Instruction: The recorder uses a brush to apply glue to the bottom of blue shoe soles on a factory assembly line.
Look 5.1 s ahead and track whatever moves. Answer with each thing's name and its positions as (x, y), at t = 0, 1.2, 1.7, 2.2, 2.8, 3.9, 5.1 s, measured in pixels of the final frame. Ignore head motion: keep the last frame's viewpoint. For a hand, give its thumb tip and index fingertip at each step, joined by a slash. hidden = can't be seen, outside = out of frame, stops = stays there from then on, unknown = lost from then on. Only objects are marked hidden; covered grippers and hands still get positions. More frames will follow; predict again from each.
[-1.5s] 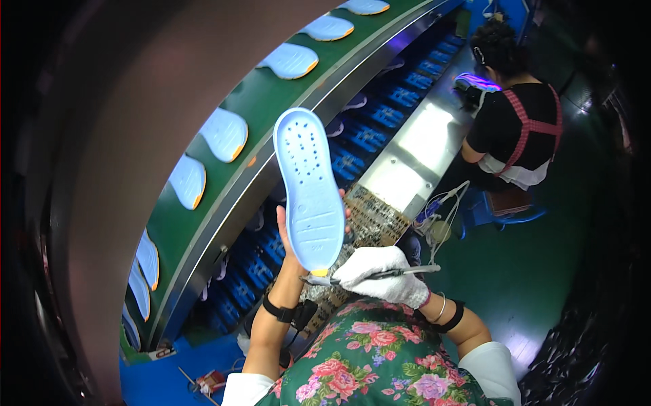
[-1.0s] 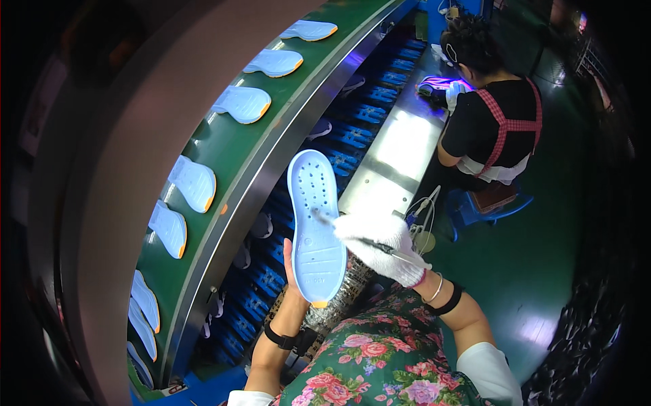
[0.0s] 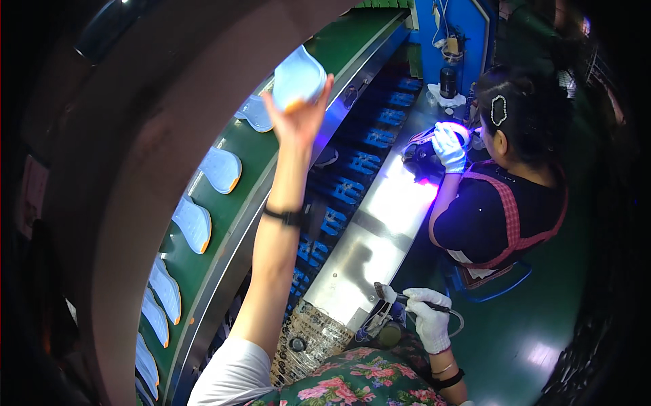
light blue shoe sole with orange heel: (299, 79) (318, 54) (323, 56) (320, 57) (320, 57) (320, 57) hidden
light blue shoe sole with orange heel: (255, 113) (265, 85) (277, 92) (277, 92) (277, 92) (277, 92) hidden
glue brush with hose: (405, 298) (387, 297) (375, 299) (371, 294) (345, 314) (309, 363) (322, 348)
left hand: (272, 94)/(312, 79) (316, 91)/(306, 77) (351, 82)/(347, 72) (365, 105)/(344, 76) (340, 150)/(328, 111) (261, 263)/(247, 226) (279, 258)/(263, 223)
right hand: (414, 305)/(415, 297) (393, 300)/(391, 293) (377, 301)/(375, 295) (372, 297)/(369, 289) (341, 318)/(338, 314) (302, 365)/(301, 359) (321, 348)/(319, 342)

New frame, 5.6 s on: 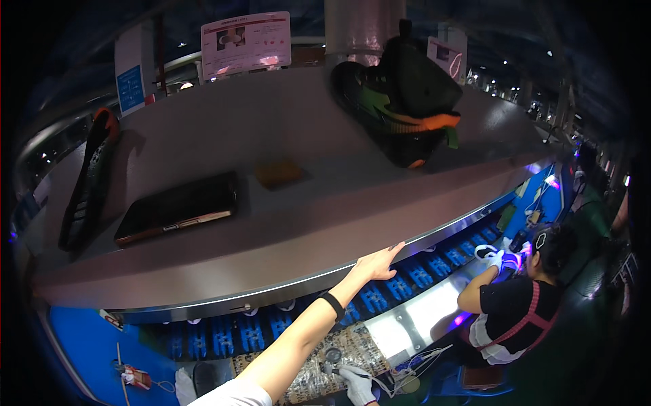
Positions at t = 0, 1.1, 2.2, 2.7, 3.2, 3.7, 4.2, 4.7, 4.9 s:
glue brush with hose: (344, 370) (357, 365) (355, 354) (355, 349) (352, 359) (352, 361) (352, 356) (338, 363) (353, 355)
black sneaker with green and orange accents: (399, 104) (399, 104) (399, 104) (399, 104) (399, 104) (398, 106) (375, 107) (341, 112) (366, 107)
left hand: (389, 272)/(397, 244) (402, 271)/(409, 245) (404, 266)/(405, 238) (395, 345)/(427, 295) (444, 103)/(435, 52) (420, 87)/(402, 43) (388, 75)/(366, 34) (363, 71)/(337, 37) (364, 76)/(339, 41)
right hand: (344, 379)/(343, 377) (358, 369)/(359, 359) (350, 354)/(349, 349) (352, 349)/(350, 345) (347, 360)/(344, 356) (349, 361)/(346, 358) (352, 358)/(350, 354) stops

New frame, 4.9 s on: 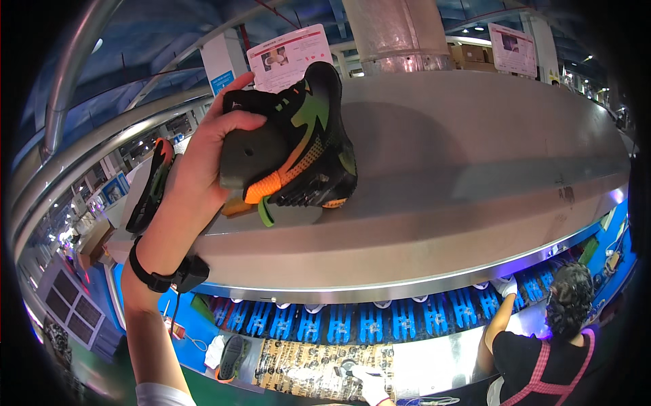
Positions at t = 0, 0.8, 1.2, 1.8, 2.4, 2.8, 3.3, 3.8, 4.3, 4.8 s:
glue brush with hose: (356, 374) (343, 369) (347, 368) (355, 367) (358, 369) (360, 369) (372, 373) (379, 373) (386, 375) (384, 373)
black sneaker with green and orange accents: (293, 142) (277, 147) (276, 145) (280, 142) (301, 135) (335, 134) (376, 141) (409, 113) (445, 108) (470, 124)
left hand: (250, 122)/(250, 82) (242, 130)/(242, 88) (244, 124)/(244, 84) (250, 119)/(249, 79) (263, 91)/(262, 37) (337, 135)/(337, 114) (429, 77)/(413, 80) (479, 50)/(459, 54) (509, 55)/(480, 50) (518, 70)/(506, 62)
right hand: (354, 377)/(354, 371) (345, 366)/(346, 357) (350, 360)/(348, 354) (352, 366)/(351, 361) (356, 369)/(355, 365) (362, 370)/(362, 365) (375, 372)/(375, 368) (381, 374)/(384, 368) (389, 374)/(391, 368) (389, 372)/(392, 368)

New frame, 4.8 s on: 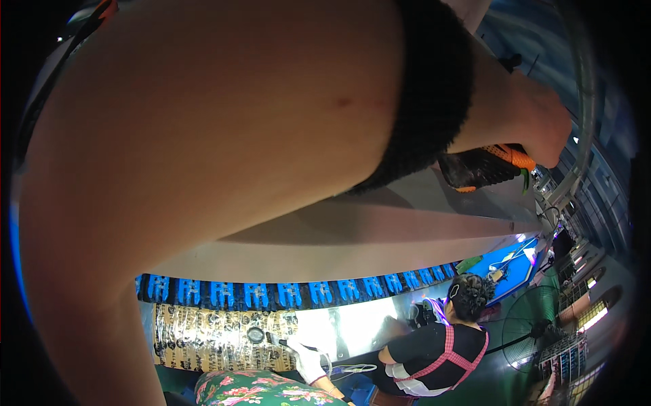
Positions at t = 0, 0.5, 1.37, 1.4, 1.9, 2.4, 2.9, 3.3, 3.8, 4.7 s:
glue brush with hose: (286, 343) (286, 344) (291, 344) (290, 344) (286, 346) (287, 345) (287, 343) (285, 342) (280, 340) (272, 342)
black sneaker with green and orange accents: (483, 160) (482, 166) (477, 148) (476, 147) (485, 168) (482, 173) (478, 167) (472, 161) (440, 124) (440, 134)
left hand: (542, 157)/(531, 141) (539, 175)/(546, 152) (501, 199)/(507, 147) (501, 196)/(507, 150) (507, 199)/(518, 205) (487, 189)/(501, 204) (477, 189)/(490, 199) (485, 191)/(495, 196) (475, 184)/(487, 162) (495, 103)/(524, 51)
right hand: (291, 342)/(293, 338) (291, 342)/(294, 337) (296, 343)/(298, 338) (293, 343)/(296, 338) (292, 345)/(294, 337) (293, 344)/(296, 336) (293, 342)/(294, 336) (291, 342)/(291, 337) (285, 341)/(285, 336) (271, 342)/(269, 337)

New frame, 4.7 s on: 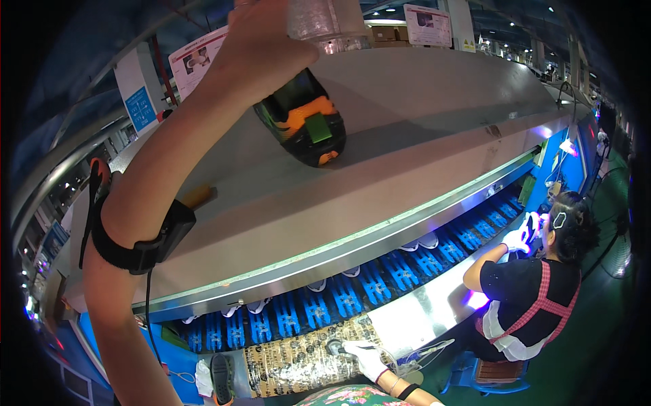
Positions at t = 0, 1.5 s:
black sneaker with green and orange accents: (300, 112) (192, 146)
left hand: (315, 49)/outside (129, 161)/(154, 139)
right hand: (349, 348)/(347, 344) (360, 342)/(359, 337)

